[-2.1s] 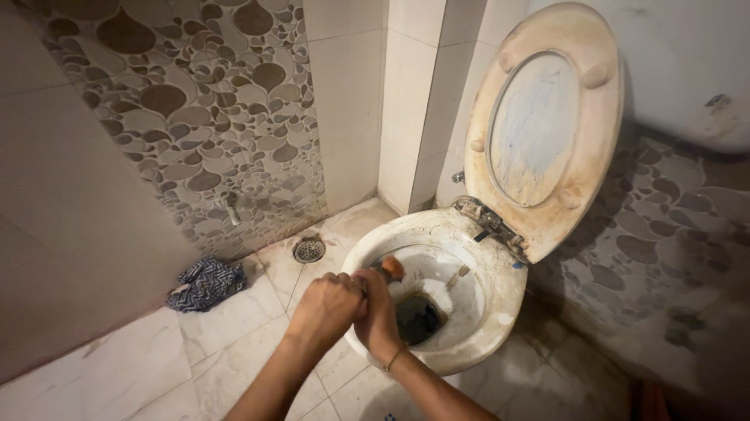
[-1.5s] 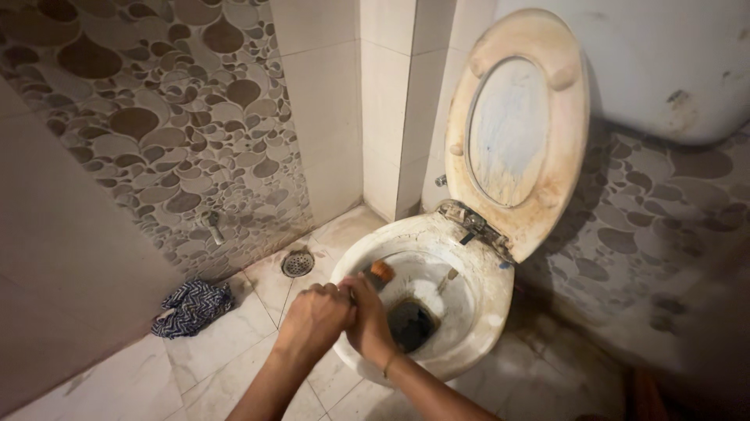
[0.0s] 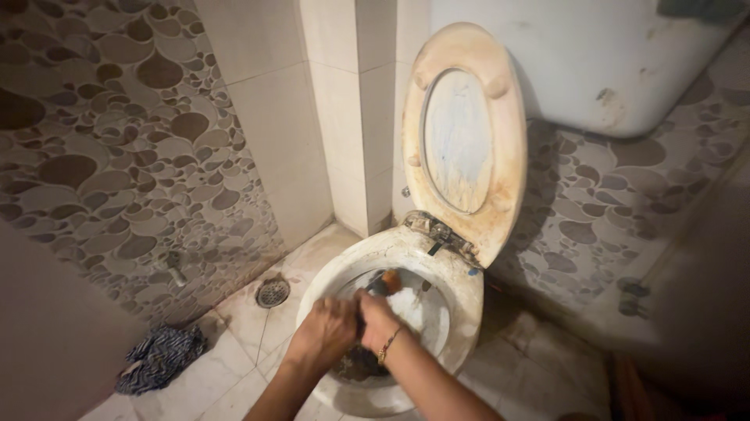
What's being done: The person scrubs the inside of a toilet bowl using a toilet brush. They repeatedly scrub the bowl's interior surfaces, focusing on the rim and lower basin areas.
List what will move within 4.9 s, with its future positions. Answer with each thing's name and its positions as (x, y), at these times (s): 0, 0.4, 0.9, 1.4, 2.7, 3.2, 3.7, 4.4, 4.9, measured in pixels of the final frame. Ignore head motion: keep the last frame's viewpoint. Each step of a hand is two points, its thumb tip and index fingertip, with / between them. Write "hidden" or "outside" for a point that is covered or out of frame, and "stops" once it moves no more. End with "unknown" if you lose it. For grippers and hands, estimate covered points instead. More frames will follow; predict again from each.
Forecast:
blue toilet brush with orange and blue bristles: (377, 288) (373, 292) (372, 289) (377, 293) (381, 289) (363, 299) (348, 307) (381, 297) (373, 294)
left hand: (342, 329)/(344, 311) (335, 331)/(334, 312) (329, 324)/(326, 317) (327, 323)/(323, 314) (336, 321)/(334, 313) (319, 346)/(316, 336) (312, 363)/(309, 353) (336, 345)/(332, 341) (336, 353)/(335, 350)
right hand: (356, 293)/(356, 300) (353, 285)/(344, 293) (350, 282)/(339, 290) (346, 282)/(327, 290) (362, 284)/(344, 293) (339, 298)/(326, 309) (324, 313)/(317, 329) (349, 302)/(339, 321) (344, 308)/(340, 319)

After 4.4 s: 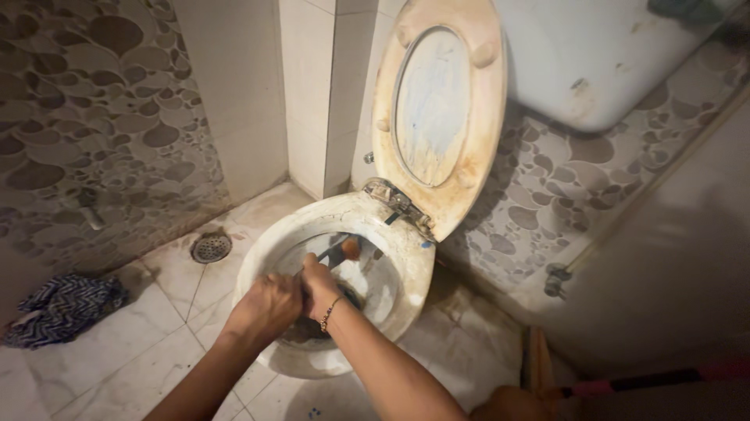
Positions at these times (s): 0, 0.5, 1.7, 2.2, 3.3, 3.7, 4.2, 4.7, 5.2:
blue toilet brush with orange and blue bristles: (335, 255) (327, 251) (327, 255) (321, 260) (304, 269) (293, 285) (277, 308) (294, 283) (290, 286)
left hand: (284, 300)/(279, 296) (283, 308)/(282, 305) (281, 310)/(281, 307) (280, 313)/(277, 310) (261, 338)/(260, 330) (285, 349)/(281, 351) (317, 359)/(313, 362) (304, 357)/(298, 361) (300, 366)/(293, 367)
right hand: (300, 257)/(288, 276) (294, 263)/(289, 274) (291, 264)/(285, 278) (292, 268)/(283, 280) (270, 287)/(264, 299) (278, 301)/(277, 315) (294, 310)/(290, 322) (293, 305)/(300, 316) (290, 311)/(298, 322)

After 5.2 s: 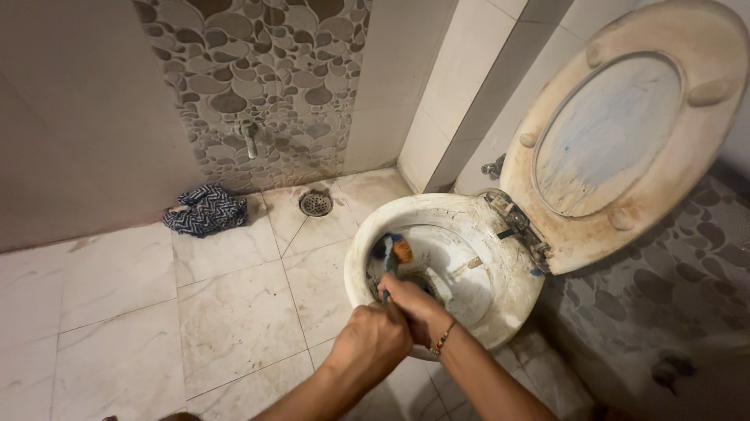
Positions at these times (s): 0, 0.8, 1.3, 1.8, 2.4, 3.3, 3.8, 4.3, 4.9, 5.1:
blue toilet brush with orange and blue bristles: (390, 262) (396, 262) (385, 270) (406, 256) (391, 233) (444, 212) (421, 207) (396, 241) (401, 237) (388, 266)
left hand: (382, 338)/(375, 336) (386, 339)/(381, 336) (387, 353)/(381, 348) (379, 343)/(372, 332) (393, 335)/(389, 328) (438, 295)/(434, 288) (442, 281)/(427, 267) (440, 324)/(427, 329) (436, 318)/(453, 339) (442, 346)/(463, 371)
right hand: (380, 284)/(384, 298) (381, 290)/(386, 303) (381, 296)/(383, 311) (389, 283)/(389, 295) (378, 278)/(380, 293) (423, 246)/(425, 254) (412, 243)/(417, 256) (400, 280)/(417, 303) (399, 274)/(424, 302) (398, 310)/(422, 332)

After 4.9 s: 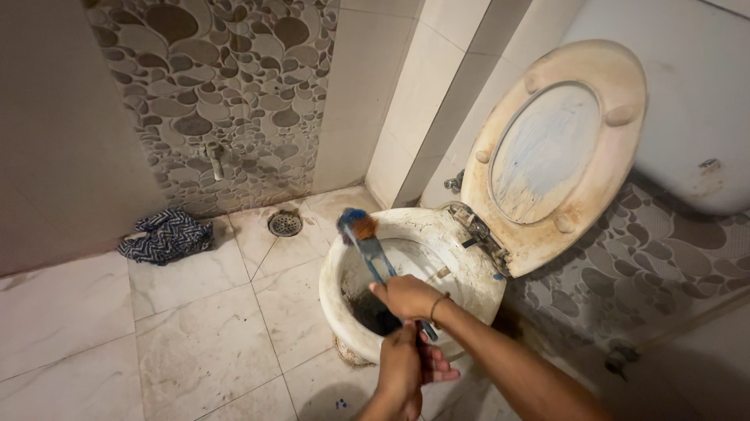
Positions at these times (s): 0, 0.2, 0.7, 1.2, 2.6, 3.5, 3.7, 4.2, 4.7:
blue toilet brush with orange and blue bristles: (370, 250) (359, 279) (355, 281) (367, 247) (429, 229) (371, 229) (392, 221) (386, 229) (417, 224)
left hand: (408, 327)/(425, 345) (415, 353)/(437, 376) (419, 353)/(441, 373) (406, 323)/(423, 339) (440, 291)/(450, 309) (402, 295)/(416, 314) (421, 284)/(434, 297) (416, 295)/(429, 313) (435, 284)/(447, 301)
right hand: (371, 286)/(396, 312) (371, 321)/(396, 341) (373, 322)/(399, 339) (372, 287)/(395, 311) (423, 272)/(427, 272) (377, 276)/(382, 279) (397, 265)/(406, 271) (387, 267)/(401, 278) (412, 255)/(424, 269)

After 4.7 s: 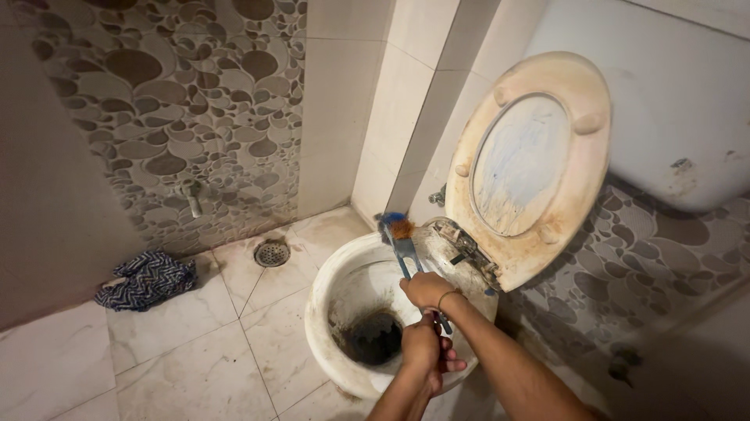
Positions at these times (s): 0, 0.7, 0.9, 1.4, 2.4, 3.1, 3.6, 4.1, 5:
blue toilet brush with orange and blue bristles: (403, 248) (400, 248) (374, 265) (377, 260) (402, 250) (400, 248) (395, 253) (422, 250) (364, 299)
left hand: (427, 310)/(441, 328) (422, 311)/(436, 328) (408, 338)/(425, 357) (413, 327)/(427, 347) (426, 319)/(440, 333) (423, 312)/(437, 327) (417, 323)/(429, 342) (431, 311)/(442, 331) (360, 349)/(371, 383)
right hand: (403, 280)/(417, 293) (396, 281)/(413, 295) (376, 306)/(397, 318) (380, 297)/(399, 308) (399, 282)/(412, 298) (398, 281)/(410, 293) (389, 289)/(405, 302) (412, 277)/(422, 302) (350, 318)/(361, 317)

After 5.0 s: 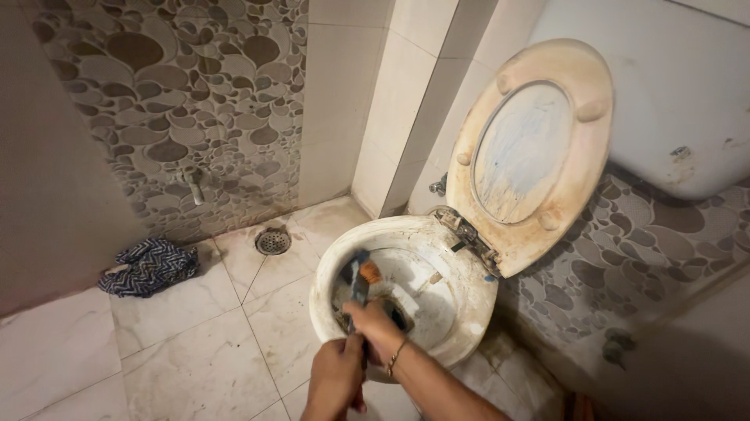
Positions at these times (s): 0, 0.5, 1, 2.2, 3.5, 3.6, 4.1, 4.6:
left hand: (355, 335)/(365, 367) (367, 321)/(358, 346) (368, 331)/(355, 339) (366, 313)/(356, 334) (355, 319)/(349, 339) (353, 315)/(348, 336) (358, 327)/(352, 348) (384, 329)/(378, 348)
right hand: (346, 305)/(357, 305) (351, 295)/(350, 316) (343, 307)/(342, 316) (353, 296)/(349, 301) (336, 297)/(339, 309) (340, 294)/(342, 307) (341, 304)/(347, 326) (354, 309)/(360, 318)

